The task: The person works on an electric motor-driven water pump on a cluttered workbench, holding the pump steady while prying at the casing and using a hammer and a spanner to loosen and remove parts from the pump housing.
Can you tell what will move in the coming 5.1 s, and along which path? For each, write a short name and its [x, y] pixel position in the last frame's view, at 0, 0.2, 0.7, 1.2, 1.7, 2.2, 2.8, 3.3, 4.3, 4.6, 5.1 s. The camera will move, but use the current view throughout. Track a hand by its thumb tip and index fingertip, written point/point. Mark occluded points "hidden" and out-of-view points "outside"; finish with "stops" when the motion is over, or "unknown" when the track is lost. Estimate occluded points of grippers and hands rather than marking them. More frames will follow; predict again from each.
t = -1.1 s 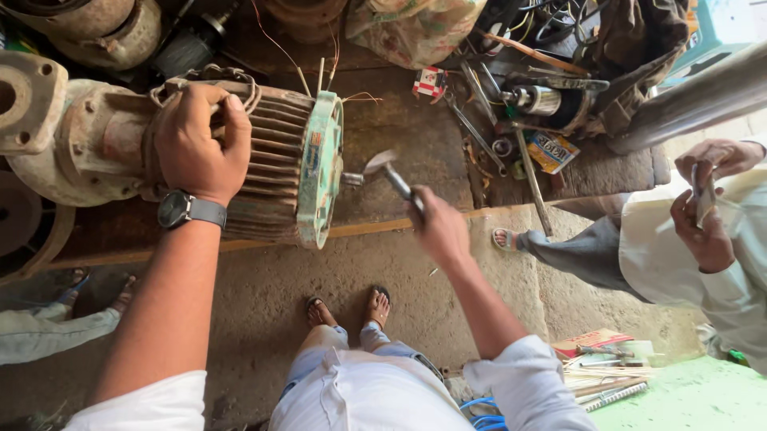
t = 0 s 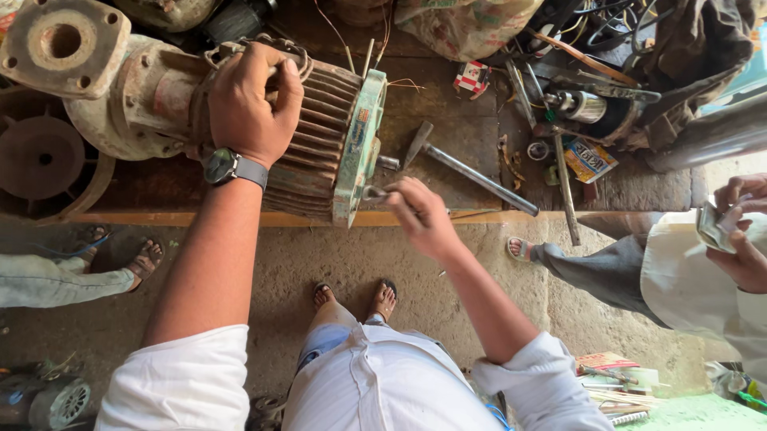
steel spanner: [401, 202] [392, 198] [379, 236] [385, 203] [357, 241] [380, 203] [353, 242] [378, 206] [367, 224] [363, 239] [365, 234]
left hand: [297, 47]/[288, 53] [297, 46]/[288, 50] [297, 46]/[288, 47] [300, 39]/[287, 45] [301, 39]/[289, 44] [298, 38]/[288, 44] [300, 39]/[287, 44] [301, 38]/[289, 42] [300, 41]/[288, 45] [300, 42]/[288, 44] [288, 64]/[286, 66]
right hand: [390, 194]/[388, 198] [376, 191]/[375, 189] [381, 209]/[371, 214] [370, 183]/[366, 179] [373, 206]/[361, 221] [365, 182]/[363, 181] [372, 207]/[362, 226] [363, 185]/[360, 193] [367, 194]/[362, 211] [364, 196]/[358, 215] [349, 258]/[364, 242]

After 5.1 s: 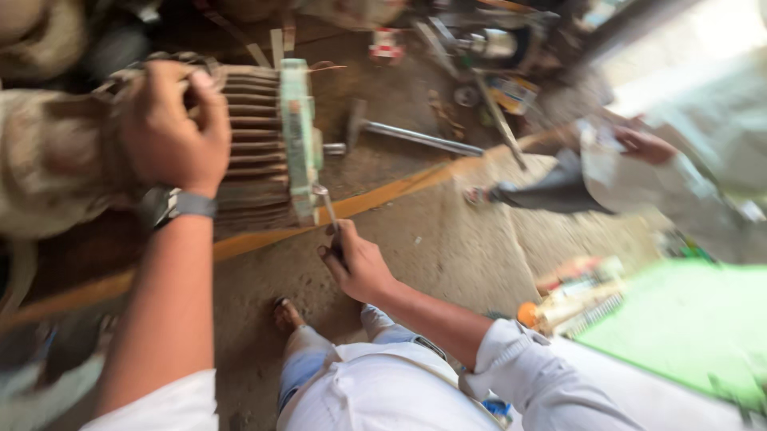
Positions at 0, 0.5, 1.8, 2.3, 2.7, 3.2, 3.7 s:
steel spanner: [332, 223] [356, 223] [327, 243] [335, 240] [343, 221] [348, 224] [338, 226]
left hand: [195, 68]/[193, 71] [200, 72]/[192, 75] [321, 204]/[312, 188] [321, 204]/[316, 189] [330, 197]/[324, 185] [330, 194]/[327, 182] [331, 198]/[327, 168]
right hand: [325, 250]/[334, 231] [353, 263]/[366, 242] [319, 256]/[338, 211] [333, 265]/[343, 228] [344, 268]/[354, 249] [353, 273]/[362, 255] [337, 257]/[348, 255]

